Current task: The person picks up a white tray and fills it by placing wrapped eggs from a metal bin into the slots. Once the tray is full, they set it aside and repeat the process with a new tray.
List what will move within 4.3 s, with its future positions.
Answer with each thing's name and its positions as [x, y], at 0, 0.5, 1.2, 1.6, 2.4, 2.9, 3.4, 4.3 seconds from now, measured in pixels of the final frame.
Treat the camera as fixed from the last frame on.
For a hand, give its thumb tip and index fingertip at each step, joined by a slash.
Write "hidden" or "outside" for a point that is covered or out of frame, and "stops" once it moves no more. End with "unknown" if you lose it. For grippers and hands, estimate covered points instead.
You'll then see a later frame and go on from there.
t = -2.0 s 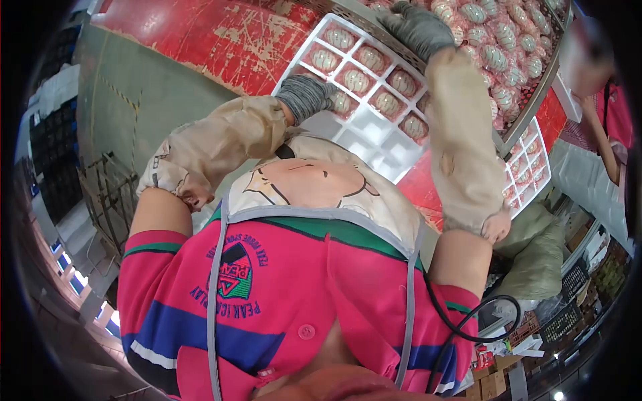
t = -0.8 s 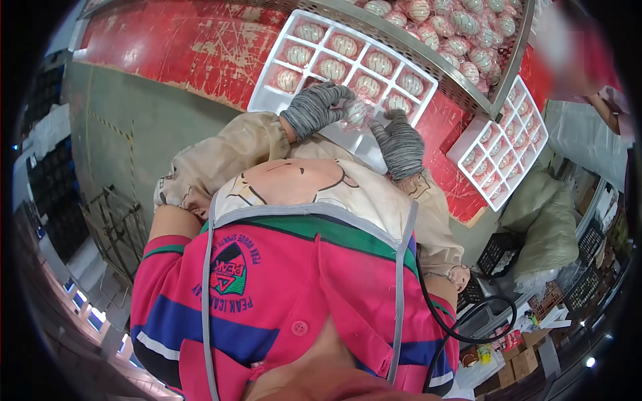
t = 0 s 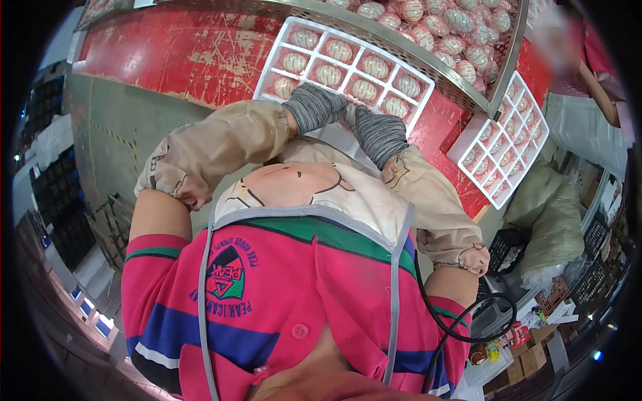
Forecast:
wrapped egg: hidden hidden [419, 89] [386, 131] stops
wrapped egg: hidden hidden hidden hidden hidden hidden [274, 87] [268, 107]
left hand: [337, 117]/[342, 103] [342, 107]/[342, 102] [335, 110]/[344, 89] [369, 137]/[379, 119] [379, 132]/[375, 126] outside [265, 75]/[261, 70] [253, 114]/[257, 106]
right hand: [363, 123]/[364, 110] [377, 103]/[376, 96] [432, 84]/[420, 76] [398, 136]/[406, 117] [395, 140]/[400, 134] [388, 141]/[398, 136] [375, 135]/[388, 128] [274, 119]/[285, 111]

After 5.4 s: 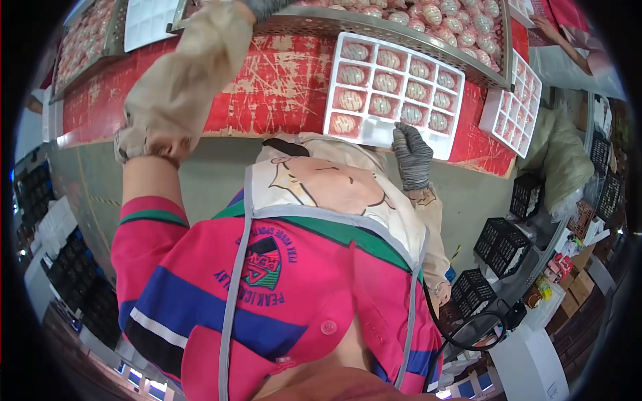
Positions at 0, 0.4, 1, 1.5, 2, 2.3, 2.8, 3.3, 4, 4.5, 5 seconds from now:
wrapped egg: hidden hidden hidden hidden hidden [421, 141] [410, 139] stops
wrapped egg: hidden hidden hidden hidden hidden hidden hidden hidden hidden [472, 101] [445, 147]
left hand: outside [391, 119]/[387, 119] [372, 130]/[370, 127] [367, 30]/[376, 21] [375, 3]/outside [417, 141]/[420, 129] [405, 144]/[402, 133] [404, 139]/[398, 135] [440, 21]/[450, 13] [471, 108]/[478, 96] [436, 153]/[436, 141]
right hand: [402, 134]/[402, 128] [414, 140]/[416, 131] [388, 143]/[395, 131] [380, 134]/[385, 126] [440, 155]/[440, 149] [446, 154]/[446, 145] [417, 151]/[424, 139] [412, 144]/[419, 135] [457, 156]/[457, 149] [476, 150]/[476, 143] [447, 155]/[453, 141]

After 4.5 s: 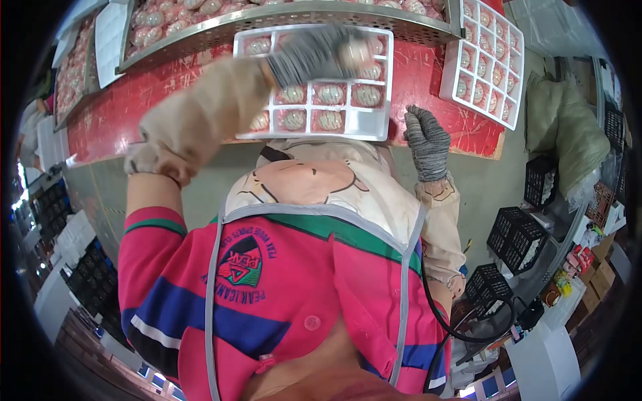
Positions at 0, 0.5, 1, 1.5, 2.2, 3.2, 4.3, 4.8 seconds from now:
white foam tray: [313, 84] [313, 84] [313, 84] [308, 86] [312, 81] [366, 100] [502, 76] [504, 70]
wrapped egg: [329, 94] [329, 94] [329, 94] [329, 94] [329, 94] [384, 131] [514, 85] [516, 85]
wrapped egg: [366, 95] [366, 95] [366, 95] [366, 95] [366, 95] [419, 146] [525, 97] [527, 95]
wrapped egg: [258, 121] [258, 121] [258, 121] [258, 121] [258, 121] [284, 138] [472, 98] [473, 95]
wrapped egg: [293, 120] [293, 120] [293, 120] [293, 120] [293, 120] [331, 149] [487, 109] [490, 104]
wrapped egg: [329, 120] [329, 120] [329, 120] [329, 120] [329, 120] [371, 159] [506, 117] [507, 114]
wrapped egg: [355, 53] [368, 124] [366, 123] [361, 122] [361, 122] [405, 169] [520, 126] [520, 123]
left hand: [361, 62]/[368, 44] [355, 133]/[354, 118] [357, 125]/[351, 124] [226, 87]/[211, 76] [237, 83]/[230, 65] [286, 65]/[284, 29] [544, 56]/[548, 52] [537, 25]/[536, 17]
right hand: [409, 119]/[409, 111] [376, 134]/[385, 116] [372, 130]/[380, 118] [364, 136]/[366, 126] [295, 137]/[306, 124] [432, 142]/[430, 128] [511, 120]/[496, 120] [501, 130]/[489, 131]

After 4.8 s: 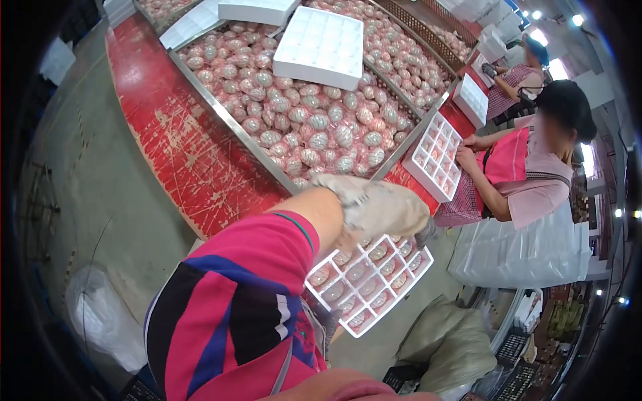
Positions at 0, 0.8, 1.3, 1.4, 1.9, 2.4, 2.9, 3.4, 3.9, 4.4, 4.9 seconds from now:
white foam tray: [319, 46] [308, 97] [199, 170] [193, 172] [204, 167] stops
wrapped egg: hidden hidden hidden hidden hidden hidden hidden [217, 56] [200, 124] [200, 120] [204, 125]
left hand: [427, 244]/[433, 238] [234, 91]/[244, 91] [159, 146]/[165, 147] [147, 143]/[158, 146] [132, 161]/[141, 161] [135, 138]/[137, 132] [237, 60]/[242, 55] [208, 48]/[211, 50] [190, 117]/[196, 112] [193, 116]/[198, 112] [201, 110]/[206, 109]
right hand: [325, 312]/[317, 309] [245, 274]/[253, 270] [165, 203]/[169, 191] [167, 213]/[172, 200] [137, 177]/[137, 166] [145, 146]/[145, 139] [168, 142]/[174, 132] [169, 144]/[179, 131] [166, 140]/[173, 131] [193, 121]/[208, 121] [206, 125]/[215, 121]

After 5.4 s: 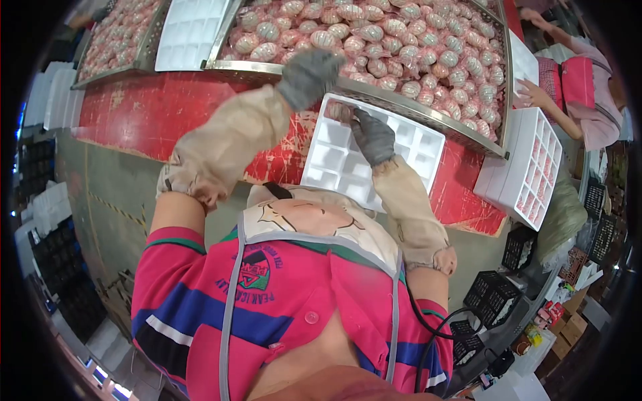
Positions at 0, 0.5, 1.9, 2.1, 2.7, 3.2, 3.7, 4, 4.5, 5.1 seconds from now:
wrapped egg: hidden [343, 50] hidden [370, 121] stops
wrapped egg: hidden hidden hidden hidden [419, 127] [406, 131] [405, 130] [397, 130] stops
wrapped egg: hidden hidden hidden hidden hidden hidden hidden hidden [426, 116] [433, 141]
left hand: [334, 78]/[346, 63] [355, 67]/[360, 43] [379, 104]/[378, 102] [412, 83]/[409, 76] [414, 128]/[421, 117] [395, 138]/[396, 125] [411, 117]/[408, 116] [416, 49]/[423, 37] [423, 109]/[424, 95] [424, 147]/[424, 134]
right hand: [351, 125]/[356, 114] [365, 151]/[367, 137] [374, 121]/[380, 112] [387, 145]/[392, 138] [430, 149]/[431, 137] [410, 142]/[419, 136] [407, 137]/[410, 128] [403, 134]/[410, 120] [432, 137]/[426, 128] [441, 149]/[450, 142]

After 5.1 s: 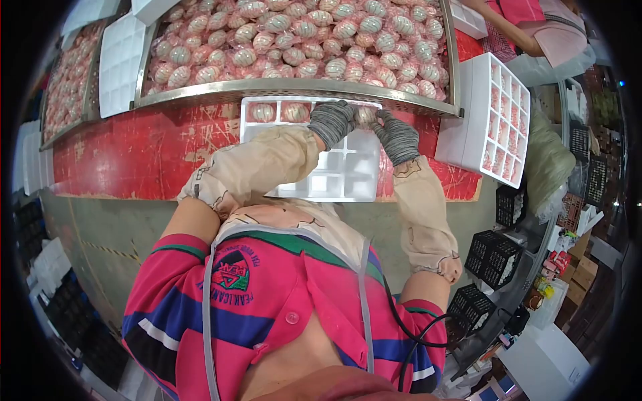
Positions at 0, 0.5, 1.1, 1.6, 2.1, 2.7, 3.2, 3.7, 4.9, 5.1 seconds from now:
left hand: [355, 126]/[353, 112] [368, 109]/[362, 100] [276, 30]/[287, 11] [253, 145]/[261, 130] [245, 139]/[246, 134] [256, 140]/[251, 134] [244, 15]/[246, 3] unknown
right hand: [375, 123]/[386, 112] [372, 119]/[375, 109] [367, 119]/[371, 98] [291, 150]/[294, 132] [257, 145]/[270, 134] [260, 141]/[267, 133] [279, 173]/[280, 159] unknown

